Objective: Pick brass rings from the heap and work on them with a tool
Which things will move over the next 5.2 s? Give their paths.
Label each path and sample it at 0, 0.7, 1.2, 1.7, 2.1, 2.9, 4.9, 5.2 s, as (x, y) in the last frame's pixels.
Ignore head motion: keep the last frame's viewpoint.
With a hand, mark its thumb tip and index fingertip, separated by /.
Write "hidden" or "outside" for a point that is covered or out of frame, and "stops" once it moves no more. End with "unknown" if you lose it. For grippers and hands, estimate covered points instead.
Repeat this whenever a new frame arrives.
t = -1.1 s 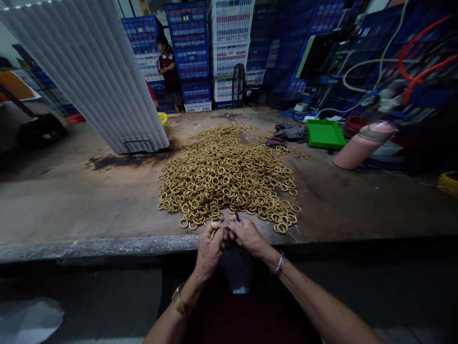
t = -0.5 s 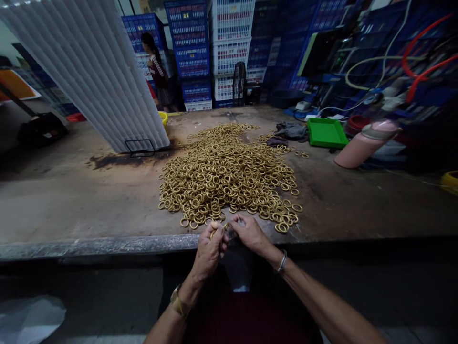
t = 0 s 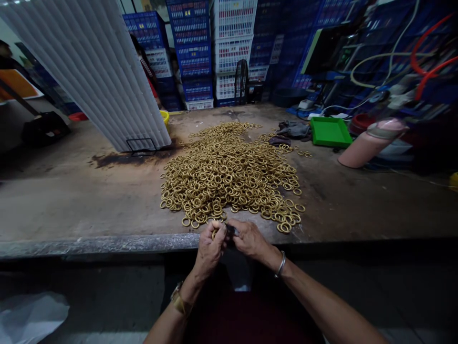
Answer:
small dark hand tool: (231, 230) (230, 230) (230, 216) (226, 210) (238, 210) (237, 222) (233, 211) (241, 215)
bunch of brass rings: (215, 233) (212, 233) (213, 239) (211, 243) (212, 241) (216, 233) hidden hidden
left hand: (225, 226)/(224, 233) (224, 227)/(223, 234) (221, 233)/(223, 239) (213, 229)/(216, 225) (215, 224)/(215, 226) (228, 227)/(229, 230) (240, 265)/(240, 270) (229, 235)/(228, 228)
right hand: (233, 234)/(228, 235) (234, 235)/(228, 236) (232, 222)/(228, 219) (227, 213)/(225, 211) (228, 214)/(231, 215) (226, 220)/(228, 225) (233, 216)/(232, 212) (232, 218)/(233, 219)

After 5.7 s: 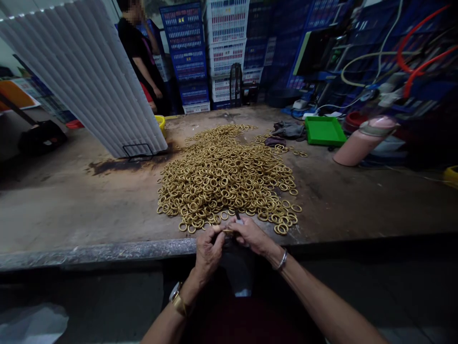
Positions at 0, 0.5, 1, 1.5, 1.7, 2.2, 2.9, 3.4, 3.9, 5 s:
small dark hand tool: (238, 218) (236, 226) (239, 224) (230, 236) (232, 220) (225, 215) (241, 216) (236, 222) (238, 220) (231, 229)
brass ring: (227, 230) (224, 231) (227, 230) (224, 234) (226, 233) (215, 238) hidden hidden hidden hidden
left hand: (224, 233)/(228, 229) (225, 229)/(227, 237) (226, 232)/(228, 238) (225, 232)/(227, 242) (225, 234)/(230, 240) (214, 229)/(218, 231) (225, 222)/(226, 223) (225, 227)/(225, 232) stops
right hand: (229, 225)/(232, 227) (227, 226)/(229, 232) (232, 226)/(231, 231) (235, 238)/(229, 238) (237, 225)/(232, 223) (231, 219)/(227, 217) (228, 221)/(231, 226) (226, 222)/(229, 228) (227, 222)/(229, 228) (230, 232)/(227, 236)

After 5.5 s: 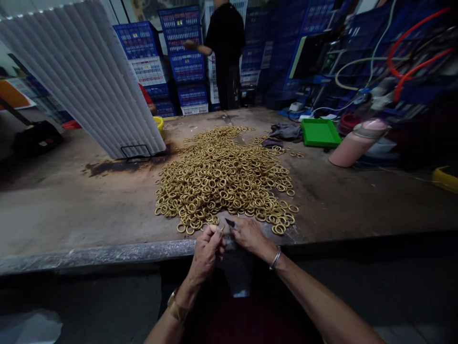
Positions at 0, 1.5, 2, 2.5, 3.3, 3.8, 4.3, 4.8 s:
small dark hand tool: (230, 223) hidden (235, 216) (235, 211) (238, 216) (229, 229) (232, 209) (225, 196)

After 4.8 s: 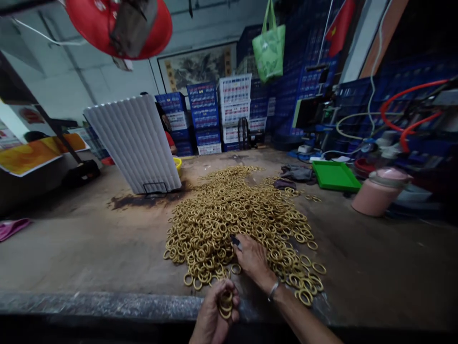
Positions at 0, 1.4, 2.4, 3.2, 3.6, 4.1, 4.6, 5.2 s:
small dark hand tool: (236, 243) (250, 279) (241, 288) (237, 263) (236, 263) (246, 280) (248, 280) (241, 291)
bunch of brass rings: (225, 304) hidden hidden (220, 311) (222, 308) hidden hidden hidden
left hand: (226, 279)/(230, 283) (237, 284)/(238, 296) (235, 285)/(235, 295) (222, 286)/(224, 289) (224, 286)/(225, 291) (233, 282)/(235, 292) stops
right hand: (237, 244)/(235, 242) (238, 277)/(240, 286) (246, 295)/(237, 294) (237, 269)/(239, 264) (239, 270)/(239, 266) (237, 278)/(238, 281) (235, 277)/(238, 286) (243, 295)/(239, 299)

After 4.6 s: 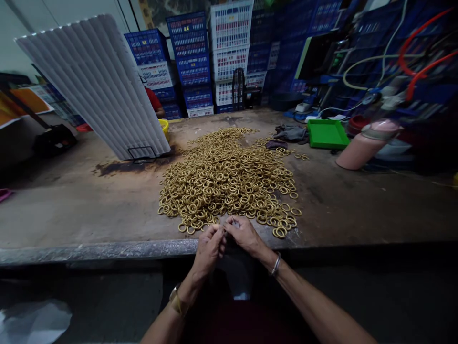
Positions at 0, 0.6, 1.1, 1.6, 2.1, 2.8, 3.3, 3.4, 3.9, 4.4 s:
small dark hand tool: (235, 225) (228, 233) (229, 220) (221, 212) (221, 213) (235, 218) (236, 222) (237, 221) (230, 228) (234, 219)
bunch of brass rings: hidden hidden (218, 254) (211, 245) (208, 243) hidden hidden hidden hidden hidden
left hand: (223, 227)/(225, 234) (223, 228)/(223, 235) (221, 232)/(222, 240) (213, 229)/(216, 228) (212, 225)/(212, 230) (220, 232)/(224, 229) (226, 229)/(227, 236) (225, 229)/(227, 236) (223, 226)/(224, 233) (222, 230)/(224, 236)
right hand: (224, 223)/(226, 229) (230, 236)/(227, 239) (231, 226)/(227, 221) (226, 212)/(223, 212) (224, 216)/(223, 215) (224, 226)/(226, 227) (226, 223)/(228, 230) (227, 222)/(228, 229) (231, 232)/(228, 233) (238, 225)/(234, 220)

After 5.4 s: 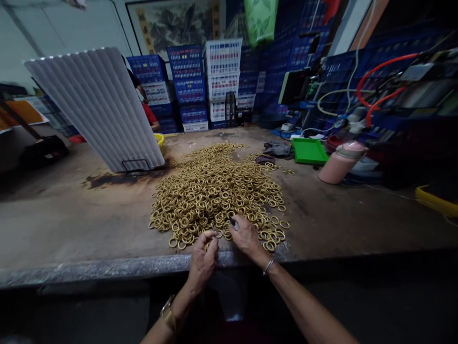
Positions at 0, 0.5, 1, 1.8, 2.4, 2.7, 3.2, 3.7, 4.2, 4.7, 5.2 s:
small dark hand tool: (233, 223) (234, 231) (233, 236) (222, 251) (229, 231) (230, 230) (234, 230) (234, 231) (230, 236) (230, 239) (221, 249)
bunch of brass rings: hidden hidden hidden hidden (207, 267) (208, 262) (207, 254) (209, 258) (207, 252) stops
left hand: (218, 239)/(218, 236) (222, 245)/(224, 242) (218, 244)/(220, 252) (215, 246)/(217, 255) (210, 246)/(213, 249) (209, 246)/(212, 246) (207, 239)/(209, 241) (215, 240)/(218, 237) (219, 244)/(220, 245) (214, 245)/(214, 248) (213, 245)/(214, 250)
right hand: (231, 225)/(230, 226) (223, 235)/(224, 237) (220, 238)/(222, 242) (227, 255)/(222, 256) (228, 235)/(231, 232) (230, 232)/(230, 227) (227, 231)/(225, 229) (221, 234)/(222, 236) (218, 237)/(220, 242) (222, 240)/(221, 245) (224, 253)/(219, 255)

